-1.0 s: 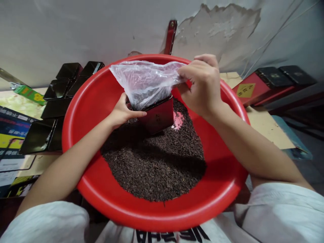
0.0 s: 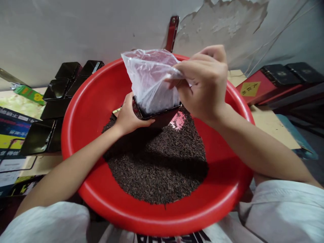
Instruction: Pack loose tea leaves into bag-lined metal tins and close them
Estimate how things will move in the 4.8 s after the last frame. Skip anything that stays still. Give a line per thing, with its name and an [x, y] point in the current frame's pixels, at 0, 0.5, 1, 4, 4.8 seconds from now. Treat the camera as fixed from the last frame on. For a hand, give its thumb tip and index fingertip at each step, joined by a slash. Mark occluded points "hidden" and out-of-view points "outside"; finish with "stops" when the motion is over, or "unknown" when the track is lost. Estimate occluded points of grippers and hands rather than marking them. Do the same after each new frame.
red metal tea tin: [159, 118] [148, 127] [152, 125] [160, 126] [161, 124]
clear plastic liner bag: [153, 81] [152, 111] [166, 104] [170, 109] [172, 105]
handful of dark tea leaves: hidden hidden hidden [155, 147] [165, 147]
left hand: [154, 122]/[140, 97] [157, 129]/[146, 105] [152, 130]/[148, 104] [151, 131]/[148, 107] [151, 132]/[148, 107]
right hand: [163, 75]/[165, 88] [138, 88]/[144, 96] [172, 99]/[173, 85] [146, 155]/[147, 152] [155, 157]/[160, 157]

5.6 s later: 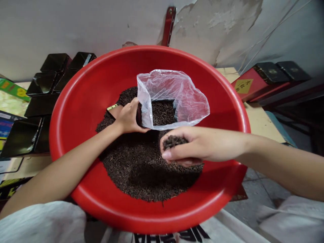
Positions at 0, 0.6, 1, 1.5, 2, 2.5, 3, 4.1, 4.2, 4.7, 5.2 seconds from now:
red metal tea tin: [158, 119] [155, 120] [155, 120] [155, 119] [151, 112] [152, 123] [152, 124] [152, 125] [152, 124] [152, 117] [153, 116]
clear plastic liner bag: [170, 99] [166, 98] [165, 96] [164, 95] [153, 83] [158, 114] [151, 109] [152, 114] [152, 114] [150, 116] [147, 112]
left hand: [148, 129]/[144, 102] [148, 127]/[144, 102] [148, 127]/[145, 101] [147, 126]/[145, 99] [144, 118]/[139, 92] [146, 120]/[148, 113] [143, 111]/[140, 110] [161, 132]/[152, 114] [161, 136]/[157, 112] [157, 131]/[153, 108] [153, 128]/[149, 112]
right hand: [160, 154]/[172, 160] [156, 113]/[159, 108] [153, 122]/[159, 122] unknown

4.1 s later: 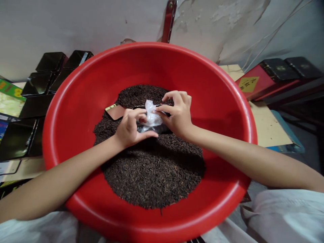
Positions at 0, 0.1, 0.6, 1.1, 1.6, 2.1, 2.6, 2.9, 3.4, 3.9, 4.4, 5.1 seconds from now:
red metal tea tin: [151, 127] [151, 126] [151, 118] [152, 118] [153, 115] [155, 113] [152, 121] [151, 125] [154, 122] stops
clear plastic liner bag: [151, 116] [151, 115] [149, 117] [146, 113] [147, 110] [154, 110] hidden hidden hidden hidden hidden hidden
black tin lid with gold print: [115, 111] [115, 111] [115, 111] [115, 111] [120, 112] [116, 104] [142, 86] [151, 110] [154, 111] [153, 111] [154, 109] [151, 111]
left hand: [159, 135]/[151, 116] [160, 139]/[156, 114] [156, 133]/[152, 109] [152, 130]/[148, 113] [123, 113]/[122, 109] [114, 107]/[114, 106] [124, 91]/[135, 90] [138, 108]/[139, 104] [154, 130]/[149, 101] [148, 128]/[151, 103] [152, 136]/[136, 89] [153, 132]/[132, 97]
right hand: [154, 108]/[154, 111] [153, 109]/[153, 111] [145, 137]/[144, 108] [151, 124]/[143, 110] [150, 126]/[146, 102] [172, 97]/[173, 86] unknown

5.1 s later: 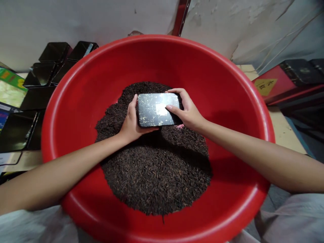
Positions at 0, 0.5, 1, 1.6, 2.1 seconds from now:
black tin lid with gold print: [159, 109] [164, 108] [164, 108] [164, 114] [159, 115]
left hand: [158, 132]/[137, 94] [158, 132]/[147, 93] [159, 130]/[150, 91] [156, 116]/[147, 96] [143, 94]/[148, 103]
right hand: [165, 107]/[168, 93] [152, 134]/[144, 106] [155, 126]/[146, 110] [167, 100]/[170, 102] [172, 94]/[168, 103]

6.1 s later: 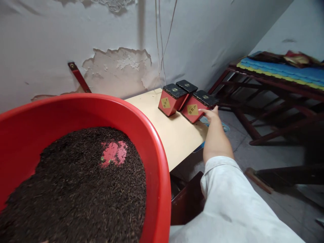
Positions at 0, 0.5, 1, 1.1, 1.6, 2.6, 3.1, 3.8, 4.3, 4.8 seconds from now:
red metal tea tin: hidden hidden hidden hidden outside hidden outside [31, 172] [64, 155] [63, 160]
black tin lid with gold print: hidden hidden hidden hidden outside hidden outside [12, 185] [45, 164] [40, 172]

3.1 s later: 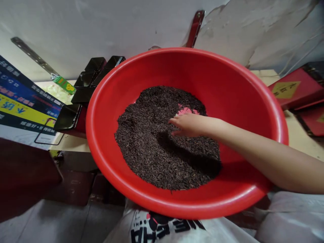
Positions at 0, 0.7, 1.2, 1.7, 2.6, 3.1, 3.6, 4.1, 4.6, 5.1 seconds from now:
red metal tea tin: [116, 121] [163, 91] [169, 93] [168, 96] [165, 91] [170, 101] [168, 103] [175, 97] [174, 101] [175, 98]
black tin lid with gold print: [111, 120] [172, 89] [176, 88] [175, 91] [188, 109] [191, 115] stops
clear plastic liner bag: hidden hidden hidden hidden [165, 90] [170, 103] [174, 105] [179, 106] [173, 112] [173, 115]
right hand: [173, 134]/[172, 126] [181, 86]/[174, 83] [176, 95]/[187, 79] [176, 95]/[183, 93] [183, 120]/[183, 113] [177, 100]/[174, 87] [177, 102]/[176, 100] [186, 95]/[184, 94] [185, 102]/[174, 94] [187, 94]/[180, 91]

